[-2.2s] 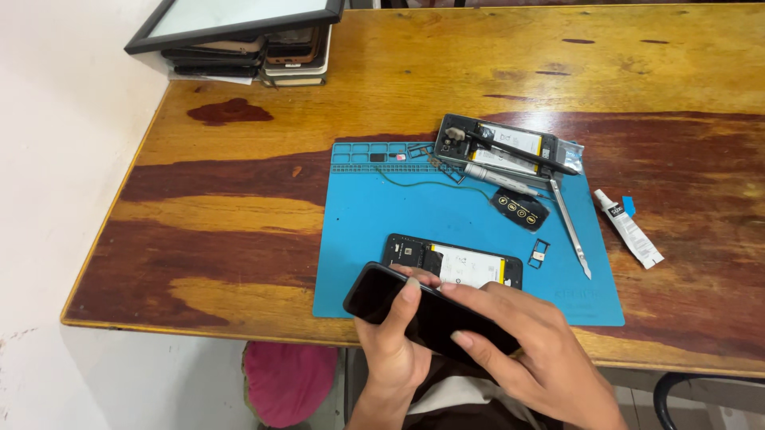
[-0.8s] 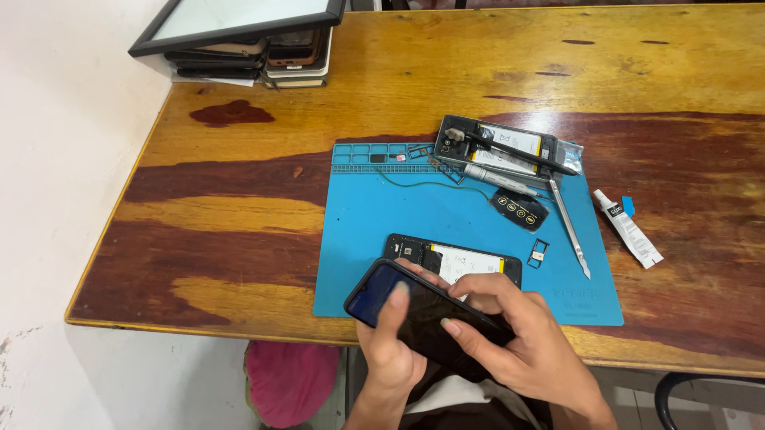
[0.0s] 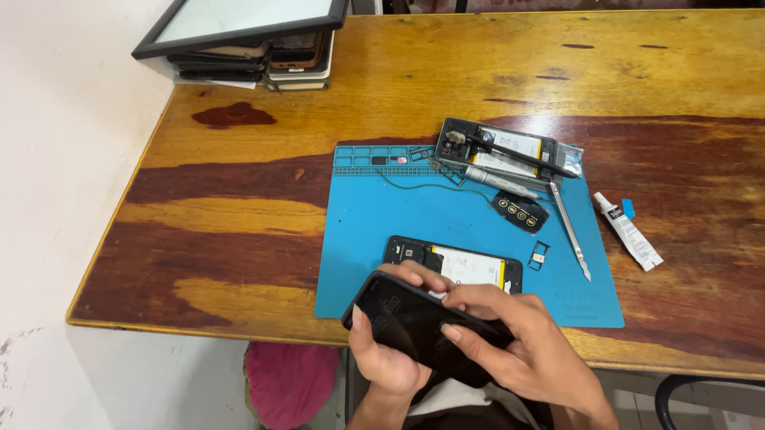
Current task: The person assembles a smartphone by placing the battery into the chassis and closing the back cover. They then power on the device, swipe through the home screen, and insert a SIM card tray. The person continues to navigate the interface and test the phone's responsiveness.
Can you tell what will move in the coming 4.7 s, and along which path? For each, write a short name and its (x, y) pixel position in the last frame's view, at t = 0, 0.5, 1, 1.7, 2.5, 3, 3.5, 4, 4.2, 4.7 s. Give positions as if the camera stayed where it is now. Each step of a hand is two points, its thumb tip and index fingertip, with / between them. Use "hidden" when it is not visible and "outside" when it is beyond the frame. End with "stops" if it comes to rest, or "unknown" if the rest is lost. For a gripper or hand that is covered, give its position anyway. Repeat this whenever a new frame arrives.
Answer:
black smartphone: (428, 327) (432, 325) (490, 344) (471, 354) (370, 268) (369, 265) (403, 252) (412, 248) (419, 249) (447, 248)
SIM card tray: (539, 256) (539, 256) (539, 256) (539, 256) (539, 256) (539, 256) (540, 272) (536, 276) (534, 277) hidden
left hand: (350, 310)/(413, 283) (349, 316)/(421, 279) (409, 309)/(463, 281) (386, 297)/(442, 299) (288, 294)/(320, 249) (284, 291)/(320, 246) (354, 283)/(356, 247) (368, 281)/(370, 247) (364, 278)/(380, 249) (379, 262)/(403, 245)
right hand: (450, 331)/(449, 297) (454, 329)/(456, 296) (507, 338)/(508, 295) (519, 343)/(502, 293) (542, 298)/(541, 270) (559, 280)/(541, 250) (550, 284)/(547, 258) (557, 290)/(543, 277) (553, 292)/(542, 280) (560, 294)/(555, 271)

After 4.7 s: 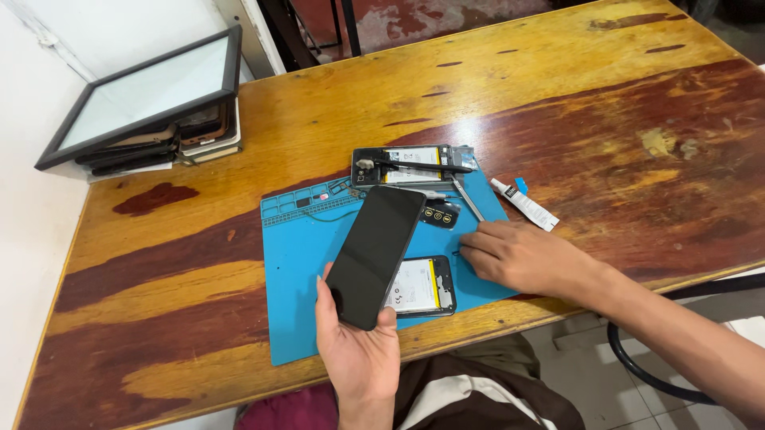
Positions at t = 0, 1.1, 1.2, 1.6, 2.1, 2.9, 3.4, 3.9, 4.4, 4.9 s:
black smartphone: (374, 256) (383, 255) (384, 257) (396, 258) (419, 267) (421, 273) (401, 308) (417, 306) (417, 313) (420, 331)
left hand: (317, 286)/(335, 264) (332, 291)/(349, 258) (334, 289)/(352, 257) (347, 290)/(361, 256) (368, 288)/(381, 257) (370, 313)/(383, 264) (353, 296)/(350, 280) (379, 316)/(374, 307) (371, 326)/(366, 315) (377, 345)/(372, 346)
right hand: (485, 267)/(475, 249) (443, 316)/(429, 285) (443, 319)/(429, 287) (439, 318)/(425, 292) (443, 326)/(435, 294) (406, 324)/(418, 233) (410, 320)/(404, 273) (426, 307)/(420, 291) (439, 319)/(434, 290) (446, 332)/(434, 308)

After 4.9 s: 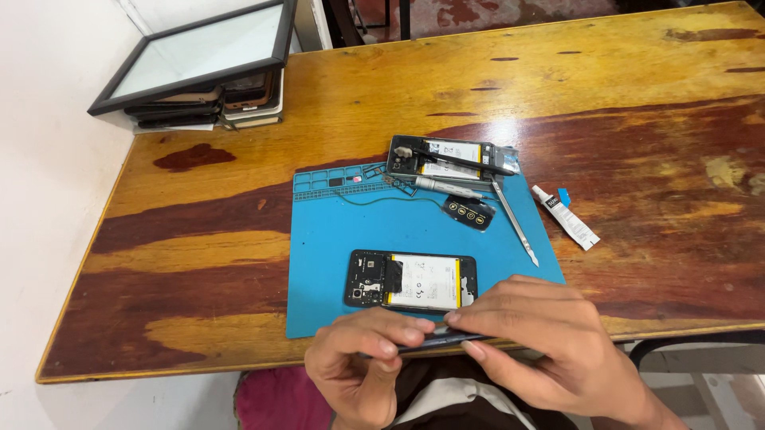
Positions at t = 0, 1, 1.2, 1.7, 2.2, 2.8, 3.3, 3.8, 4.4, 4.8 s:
black smartphone: (442, 340) (447, 343) (435, 340) (428, 328) (423, 314) (409, 319) (418, 336) (415, 324) (398, 307) (399, 304)
left hand: (396, 347)/(390, 346) (405, 357)/(401, 365) (396, 342)/(392, 340) (400, 328)/(393, 327) (397, 313)/(394, 303) (369, 285)/(365, 269) (396, 298)/(392, 286) (399, 286)/(396, 286) (370, 276)/(366, 265) (370, 271)/(366, 262)
right hand: (470, 346)/(461, 319) (460, 370)/(471, 341) (451, 354)/(450, 327) (439, 341)/(438, 312) (433, 322)/(432, 300) (440, 318)/(431, 294) (444, 318)/(441, 316) (423, 313)/(419, 288) (420, 321)/(420, 278) (420, 314)/(417, 279)

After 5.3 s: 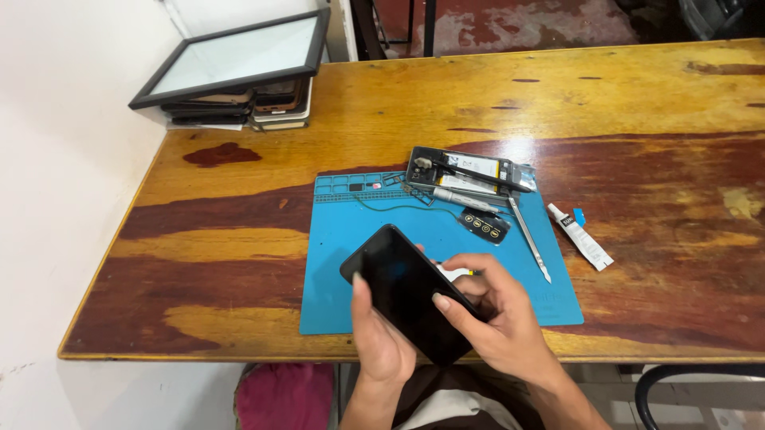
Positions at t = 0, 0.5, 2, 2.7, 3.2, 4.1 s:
black smartphone: (412, 294) (393, 299) (384, 304) (386, 306) (391, 310) (406, 316)
left hand: (356, 280)/(395, 252) (315, 284)/(404, 267) (304, 285)/(392, 266) (314, 283)/(387, 256) (321, 282)/(398, 260) (344, 274)/(426, 265)
right hand: (439, 303)/(446, 269) (423, 301)/(439, 270) (431, 331)/(429, 297) (427, 348)/(423, 331) (428, 343)/(421, 298) (427, 373)/(439, 268)

